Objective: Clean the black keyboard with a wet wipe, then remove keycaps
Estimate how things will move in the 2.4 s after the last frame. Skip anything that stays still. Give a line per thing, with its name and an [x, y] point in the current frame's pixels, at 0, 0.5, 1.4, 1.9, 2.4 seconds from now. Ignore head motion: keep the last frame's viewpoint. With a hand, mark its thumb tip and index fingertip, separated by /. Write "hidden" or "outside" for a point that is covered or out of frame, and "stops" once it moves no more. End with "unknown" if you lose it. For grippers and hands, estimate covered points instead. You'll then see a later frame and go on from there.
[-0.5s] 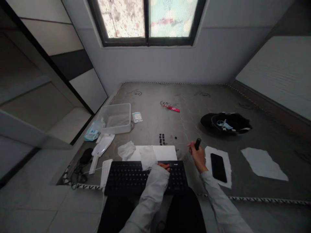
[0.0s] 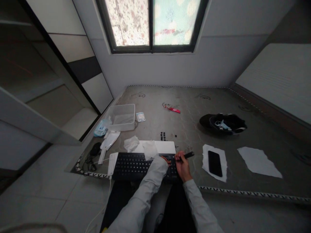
black-handled screwdriver: [186, 156] [185, 156] [178, 164] [182, 164] [184, 155]
right hand: [181, 152]/[181, 158] [181, 152]/[179, 159] [173, 159]/[174, 166] [177, 159]/[175, 167] [177, 153]/[177, 158]

